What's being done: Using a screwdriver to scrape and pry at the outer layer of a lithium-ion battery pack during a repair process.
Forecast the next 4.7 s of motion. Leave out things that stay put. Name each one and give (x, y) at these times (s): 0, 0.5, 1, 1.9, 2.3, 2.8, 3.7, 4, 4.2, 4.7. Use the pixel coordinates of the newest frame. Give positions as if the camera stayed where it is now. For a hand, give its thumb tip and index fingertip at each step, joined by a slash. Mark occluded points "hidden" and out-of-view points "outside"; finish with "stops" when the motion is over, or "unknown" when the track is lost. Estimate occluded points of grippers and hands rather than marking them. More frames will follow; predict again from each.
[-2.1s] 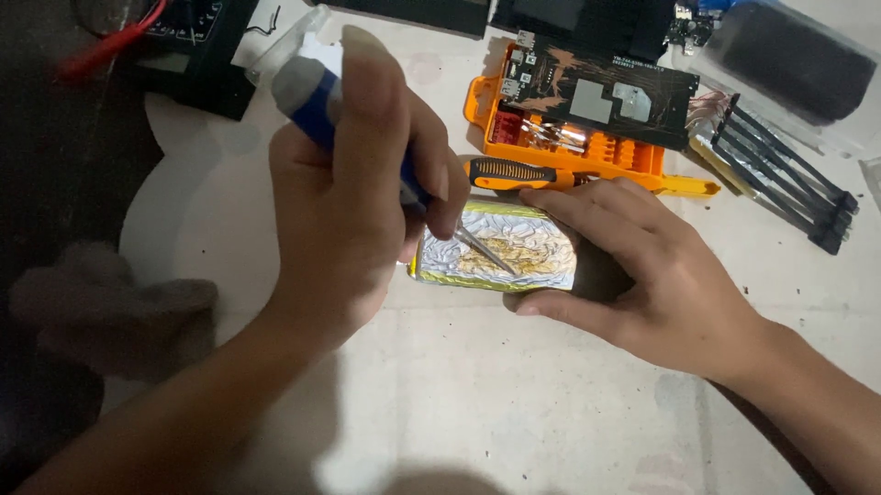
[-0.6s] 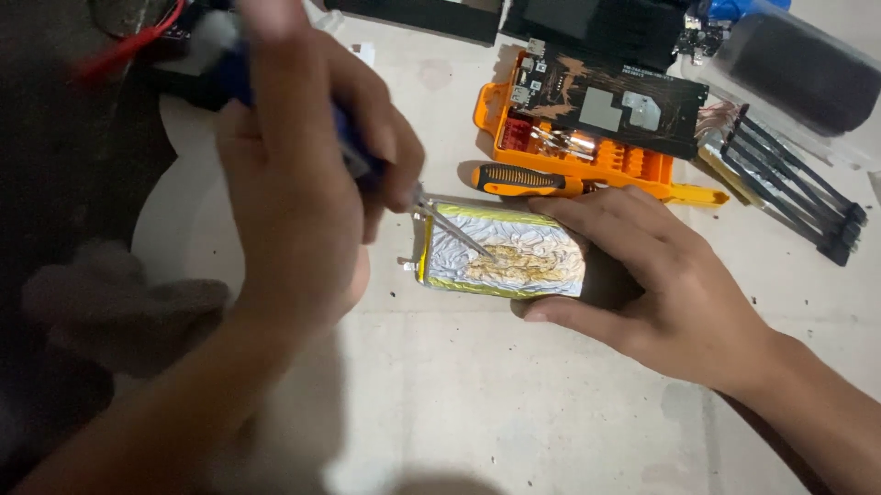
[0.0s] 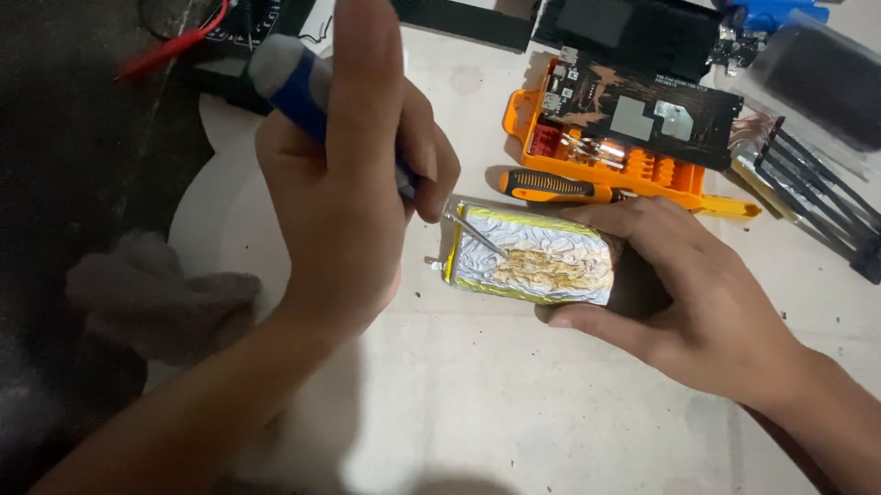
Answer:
blue and grey screwdriver: (385, 158) (395, 161) (395, 156) (401, 158) (406, 163) (393, 157) (401, 161) (400, 163) (406, 171) (407, 166)
left hand: (375, 28)/(407, 178) (399, 27)/(419, 182) (385, 35)/(411, 176) (370, 35)/(406, 169) (371, 38)/(412, 167) (345, 28)/(394, 162) (364, 41)/(401, 167) (357, 43)/(403, 173) (363, 49)/(410, 174) (363, 35)/(409, 169)

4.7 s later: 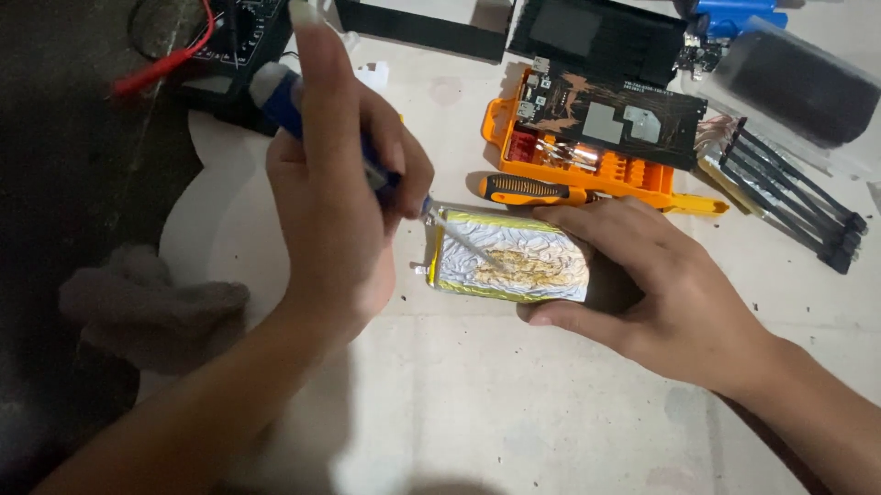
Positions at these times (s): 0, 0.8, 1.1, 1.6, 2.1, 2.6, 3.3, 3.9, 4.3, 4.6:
blue and grey screwdriver: (377, 170) (482, 380) (520, 456) (368, 374) (415, 226) (415, 230) (421, 233) (410, 229) (418, 237) (424, 239)
left hand: (326, 52)/(382, 174) outside outside (408, 393)/(452, 432) (451, 138)/(441, 208) (446, 152)/(439, 219) (483, 199)/(464, 228) (458, 191)/(445, 223) (479, 239)/(463, 275) (484, 228)/(466, 275)

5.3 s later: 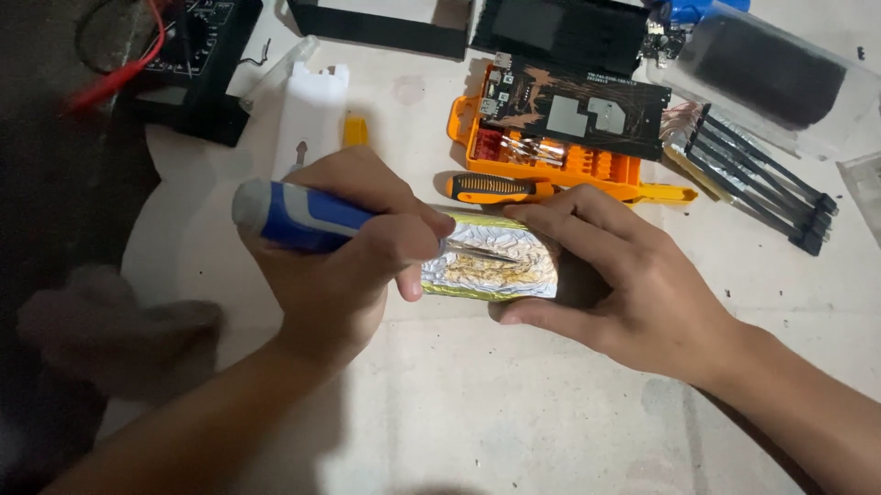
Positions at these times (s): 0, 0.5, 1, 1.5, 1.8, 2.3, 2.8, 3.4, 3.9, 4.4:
blue and grey screwdriver: (365, 230) (352, 219) (378, 230) (362, 201) (359, 197) (358, 205) (377, 223) (396, 209) (384, 214) (389, 196)
left hand: (423, 215)/(415, 263) (369, 175)/(376, 214) (422, 210)/(417, 258) (315, 119)/(384, 202) (292, 97)/(376, 190) (316, 109)/(394, 200) (384, 141)/(400, 218) (402, 119)/(418, 193) (389, 121)/(402, 199) (361, 92)/(404, 184)

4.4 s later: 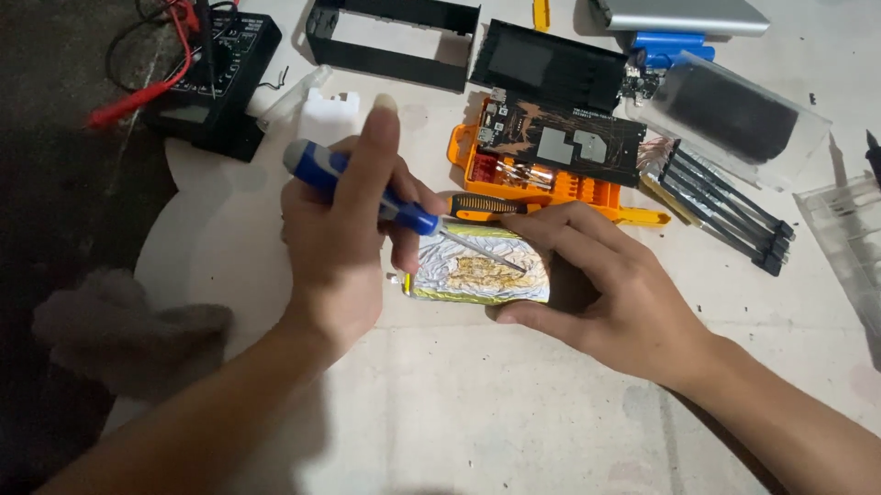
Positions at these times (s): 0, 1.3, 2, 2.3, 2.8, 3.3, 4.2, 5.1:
blue and grey screwdriver: (399, 210) (383, 207) (313, 199) (313, 200) (326, 187) (334, 177) (362, 184) (340, 173)
large silver pouch battery with brown residue: (479, 265) (484, 268) (476, 265) (476, 265) (473, 267) (467, 270) (425, 303) (512, 229)
left hand: (381, 121)/(411, 200) (350, 109)/(392, 199) (291, 99)/(315, 187) (289, 98)/(315, 190) (281, 105)/(326, 175) (348, 101)/(333, 109) (323, 99)/(377, 86) (280, 76)/(335, 73)
right hand: (506, 323)/(504, 216) (522, 281)/(515, 234) (517, 290)/(508, 228) (511, 308)/(507, 221) (513, 309)/(506, 223) (520, 296)/(502, 216) (498, 391)/(475, 238) (570, 250)/(512, 213)

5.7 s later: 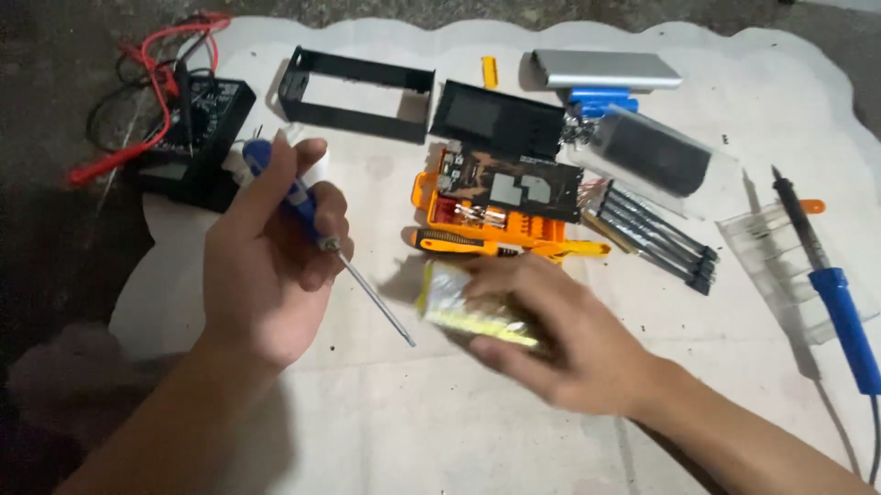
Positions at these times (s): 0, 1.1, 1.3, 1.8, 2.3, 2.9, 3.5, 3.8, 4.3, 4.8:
blue and grey screwdriver: (321, 234) (331, 236) (327, 237) (332, 216) (385, 217) (386, 226) (359, 217) (350, 210) (362, 227) (371, 229)
large silver pouch battery with brown residue: (485, 308) (432, 312) stops
small silver pouch battery: (619, 223) (637, 208) (652, 159) (562, 264) (524, 283) (502, 286) (488, 296) stops
left hand: (278, 146)/(323, 156) (296, 153)/(326, 164) (296, 152)/(328, 164) (296, 159)/(334, 161) (375, 203)/(367, 174) (403, 230)/(381, 171) (366, 198)/(348, 167) (364, 187)/(338, 176) (380, 218)/(348, 190) (404, 232)/(364, 207)
right hand: (479, 345)/(476, 298) (622, 225)/(642, 206) (643, 179)/(636, 162) (596, 193)/(486, 232) (548, 240)/(464, 263) (541, 297)/(466, 252) (526, 309)/(473, 261) (520, 312)/(471, 264) (514, 308)/(461, 256) (512, 305)/(460, 259)

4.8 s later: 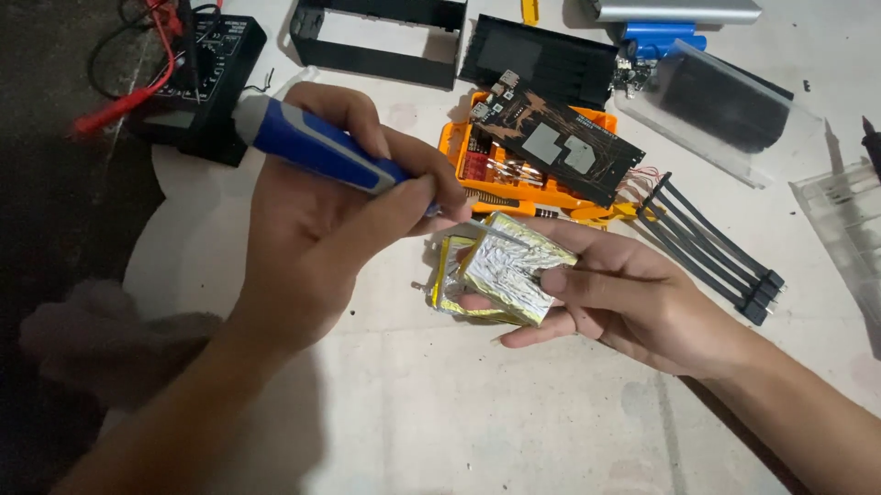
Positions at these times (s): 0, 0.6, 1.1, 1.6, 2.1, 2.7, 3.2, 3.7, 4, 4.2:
blue and grey screwdriver: (385, 184) (389, 189) (395, 197) (400, 203) (410, 220) (405, 196) (393, 191) (387, 189) (365, 173) (365, 174)
small silver pouch battery: (516, 268) (514, 275) (513, 278) (513, 276) (512, 278) (512, 277) (508, 284) (512, 284) (530, 295) (553, 287)
left hand: (424, 189)/(377, 157) (426, 200)/(380, 163) (438, 207)/(393, 170) (445, 218)/(397, 178) (457, 234)/(412, 197) (421, 193)/(388, 164) (397, 160)/(373, 144) (387, 164)/(367, 146) (357, 135)/(345, 123) (356, 135)/(347, 126)
right hand: (546, 278)/(487, 224) (544, 291)/(488, 226) (541, 295)/(486, 229) (537, 295)/(481, 238) (537, 295)/(481, 234) (538, 290)/(480, 231) (547, 285)/(525, 271) (556, 260)/(543, 273) (574, 232)/(564, 260) (568, 224)/(538, 198)

